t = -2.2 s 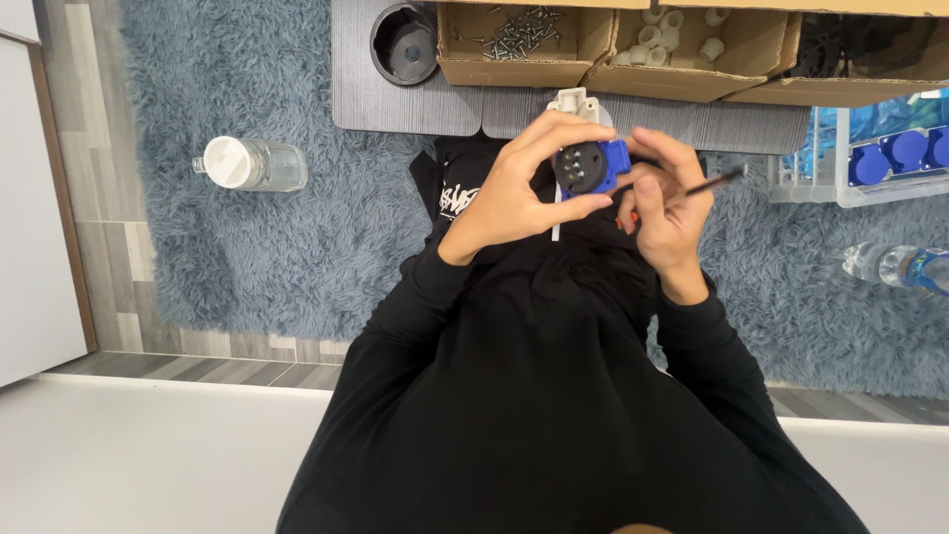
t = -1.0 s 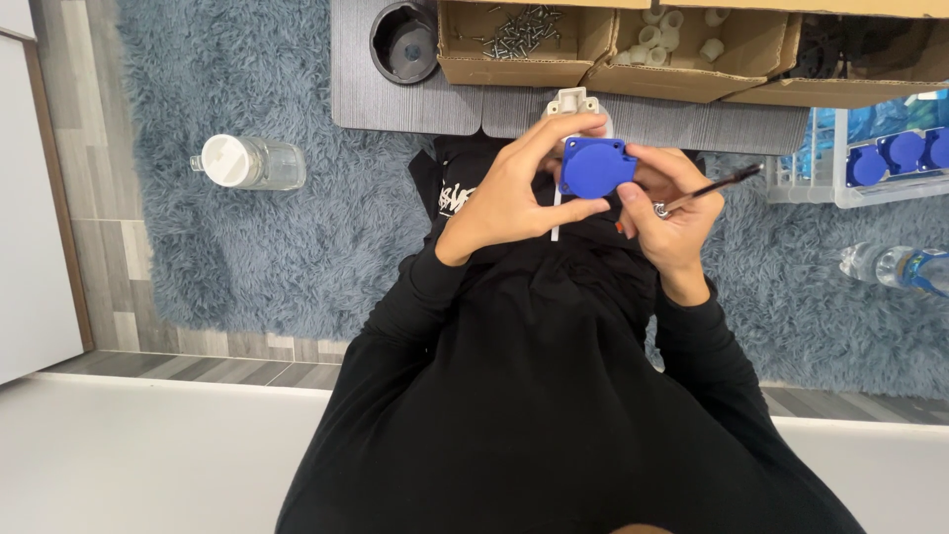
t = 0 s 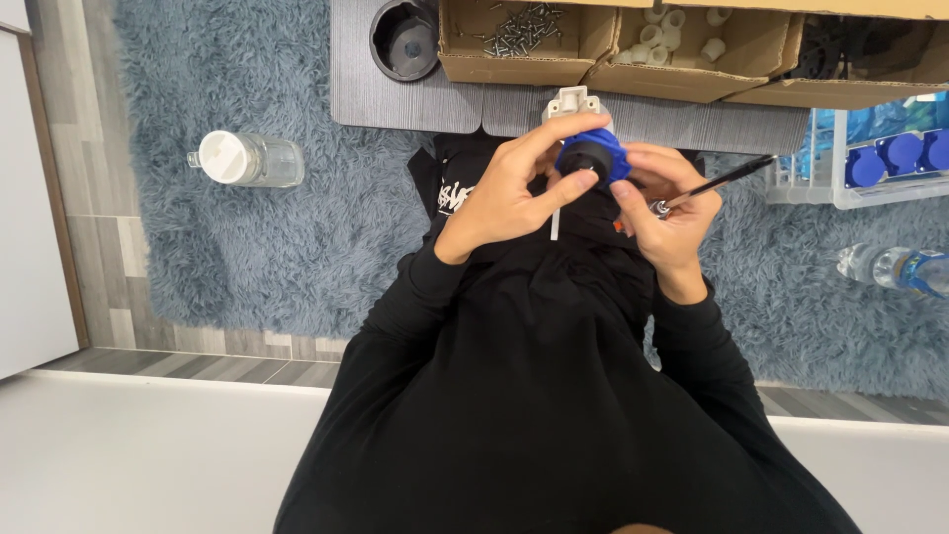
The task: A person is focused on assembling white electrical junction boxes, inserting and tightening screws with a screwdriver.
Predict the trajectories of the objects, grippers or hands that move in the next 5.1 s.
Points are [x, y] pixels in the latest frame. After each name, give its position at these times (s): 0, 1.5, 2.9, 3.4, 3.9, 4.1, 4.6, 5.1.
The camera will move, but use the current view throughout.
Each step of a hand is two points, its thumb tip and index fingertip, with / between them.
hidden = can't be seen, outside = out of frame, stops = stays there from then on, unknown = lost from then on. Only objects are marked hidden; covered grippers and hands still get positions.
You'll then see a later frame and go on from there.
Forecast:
blue and black socket insert: [592, 159] [599, 153] [515, 92] hidden hidden hidden hidden hidden
orange-handled screwdriver: [688, 196] [721, 183] [592, 218] [537, 216] [535, 215] [589, 203] stops
white junction box housing: [572, 104] [572, 104] [572, 104] [572, 104] [572, 104] [572, 104] [582, 122] [591, 139]
left hand: [594, 175]/[603, 111] [598, 186]/[604, 121] [535, 113]/[498, 74] unknown
right hand: [616, 181]/[630, 156] [616, 176]/[628, 172] [579, 216]/[577, 205] [539, 218]/[545, 211] [547, 210]/[551, 192] [571, 193]/[577, 180] [613, 160]/[614, 156] [641, 146]/[635, 122]

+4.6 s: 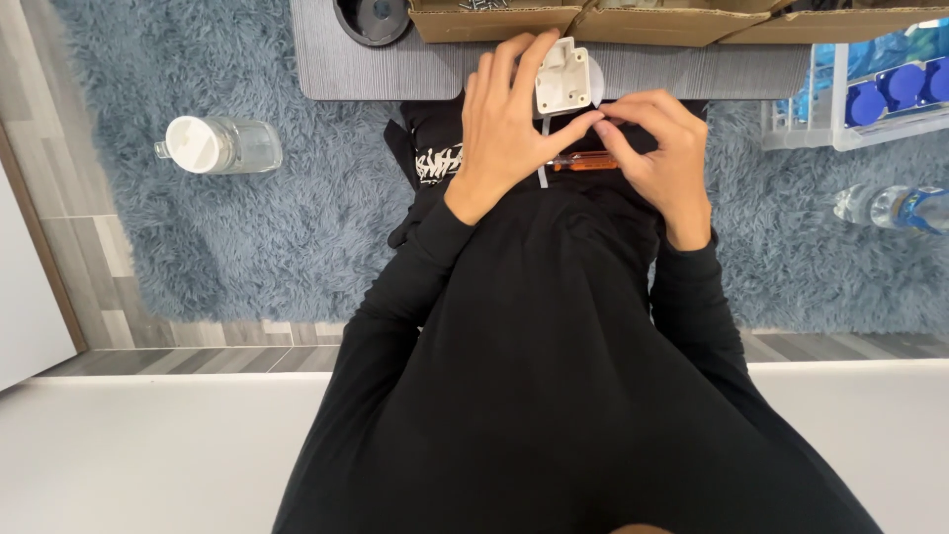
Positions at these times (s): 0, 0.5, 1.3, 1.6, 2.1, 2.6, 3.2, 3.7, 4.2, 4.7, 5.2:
white junction box housing: [562, 79] [568, 98] [593, 102] [592, 100] [583, 101] [582, 102] [608, 112] [596, 130] [608, 119] [581, 122] [581, 117]
left hand: [600, 113]/[553, 38] [585, 128]/[549, 60] [561, 131]/[546, 65] [558, 132]/[542, 64] [544, 127]/[536, 57] [557, 140]/[547, 57] [580, 163]/[567, 54] [573, 152]/[575, 80] [585, 173]/[570, 50] [557, 136]/[571, 64] [574, 158]/[564, 69]
right hand: [601, 118]/[602, 113] [630, 100]/[622, 74] [569, 144]/[632, 85] [567, 149]/[628, 87] [561, 150]/[632, 92] [566, 143]/[616, 94] [597, 148]/[635, 68] [601, 173]/[617, 92] [582, 172]/[626, 68] [576, 155]/[579, 126] [577, 150]/[609, 67]

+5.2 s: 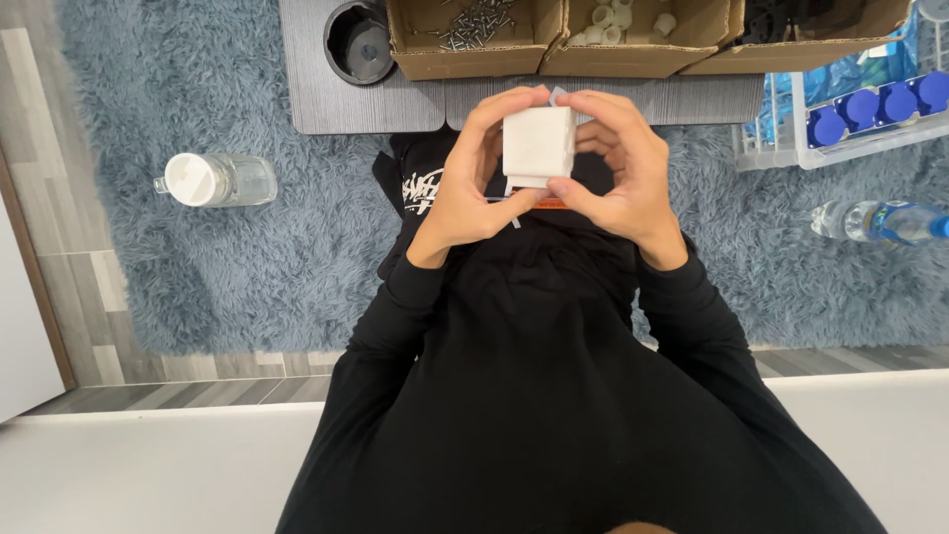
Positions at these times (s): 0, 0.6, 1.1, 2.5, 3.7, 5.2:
white junction box housing: [538, 145] [551, 144] [548, 130] [554, 141] [500, 137] [511, 153]
left hand: [547, 183]/[531, 105] [553, 187]/[535, 100] [531, 174]/[504, 99] [549, 188]/[512, 130] [524, 165]/[489, 105] [517, 173]/[534, 130]
right hand: [549, 176]/[573, 102] [533, 174]/[581, 113] [551, 176]/[582, 101] [539, 179]/[579, 109] [558, 141]/[564, 105] [548, 142]/[544, 145]

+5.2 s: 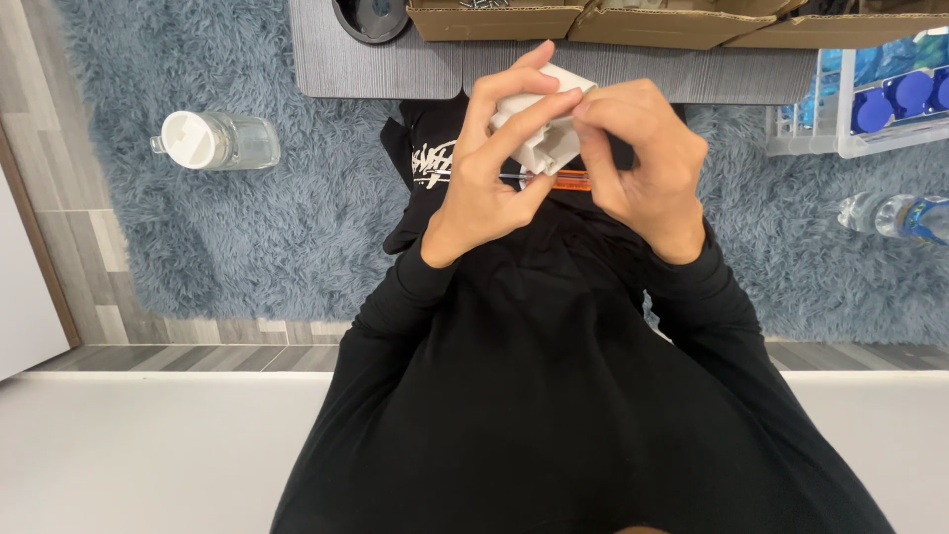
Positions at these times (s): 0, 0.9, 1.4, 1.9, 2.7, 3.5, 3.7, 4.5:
white junction box housing: [543, 122] [545, 119] [547, 119] [553, 121] [581, 48] [578, 71] [581, 82] [556, 98]
small translucent white sheet: hidden [577, 118] [577, 121] [609, 118] hidden hidden hidden [611, 63]
left hand: [547, 145]/[573, 96] [543, 141]/[574, 91] [545, 140]/[578, 91] [555, 140]/[567, 76] [609, 91]/outside [606, 109]/outside [612, 125]/[602, 26] [537, 104]/[551, 38]
right hand: [586, 111]/[583, 115] [580, 121]/[600, 109] [582, 122]/[597, 115] [604, 122]/[629, 102] [596, 83]/[593, 67] [596, 93]/[572, 97] [608, 94]/[614, 82] [606, 92]/[602, 75]

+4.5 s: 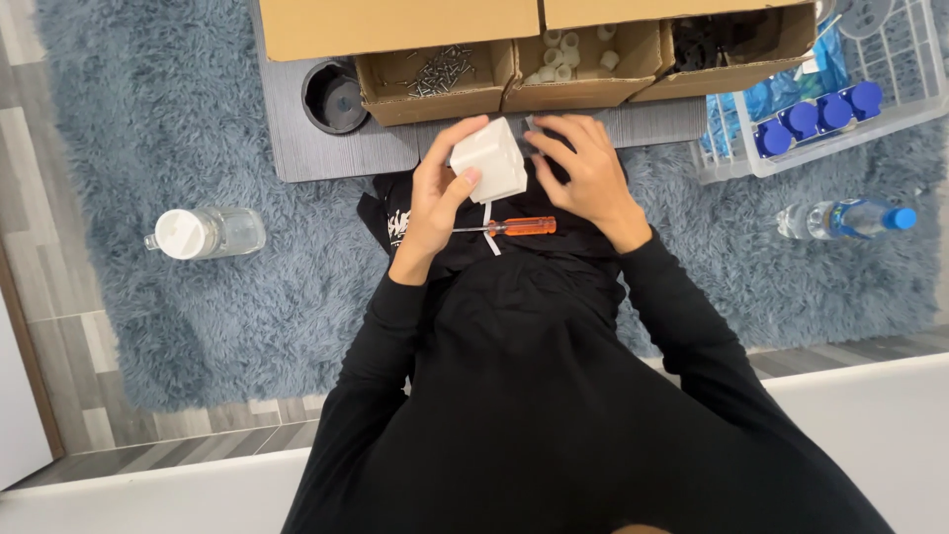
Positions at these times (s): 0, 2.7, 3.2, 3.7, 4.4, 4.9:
white junction box with blue socket lid: [773, 138] hidden [836, 112] [620, 164] [552, 168] [560, 170]
white plastic cable gland: hidden hidden hidden [612, 164] [541, 161] [541, 160]
small translucent white sheet: [532, 128] [596, 130] [596, 130] [596, 130] hidden hidden
left hand: [474, 166]/[477, 115] [516, 167]/[511, 156] [516, 156]/[514, 145] [557, 177]/[559, 143] [546, 164]/[547, 149] [549, 174]/[558, 163]

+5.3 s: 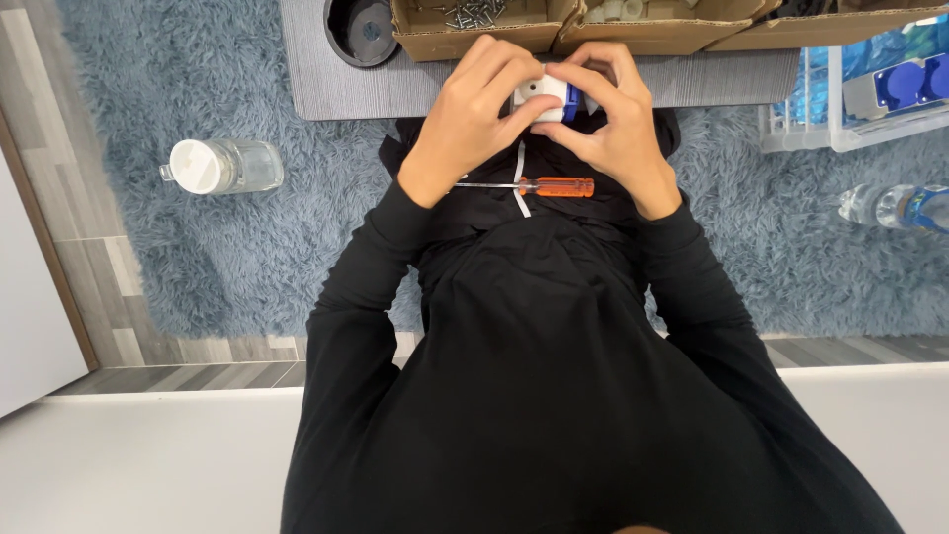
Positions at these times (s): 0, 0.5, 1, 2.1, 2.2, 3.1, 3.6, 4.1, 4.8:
orange-handled screwdriver: [525, 185] [525, 185] [525, 185] [525, 185] [525, 185] [525, 185] [525, 185] [530, 177] [659, 149]
white plastic cable gland: [532, 88] hidden hidden [502, 77] [514, 68] [590, 1] hidden hidden hidden
left hand: [560, 96]/[540, 78] [535, 98]/[554, 86] [557, 106]/[559, 74] [490, 59]/[516, 74] [507, 70]/[502, 67] [600, 16]/outside outside [562, 87]/[562, 64] [571, 106]/[563, 54]
right hand: [532, 117]/[550, 67] [533, 118]/[553, 67] [544, 110]/[553, 67] [532, 120]/[550, 66] [532, 121]/[549, 65] [534, 121]/[553, 66] [536, 116]/[562, 62] [568, 192]/[572, 169] [718, 135]/[717, 131]

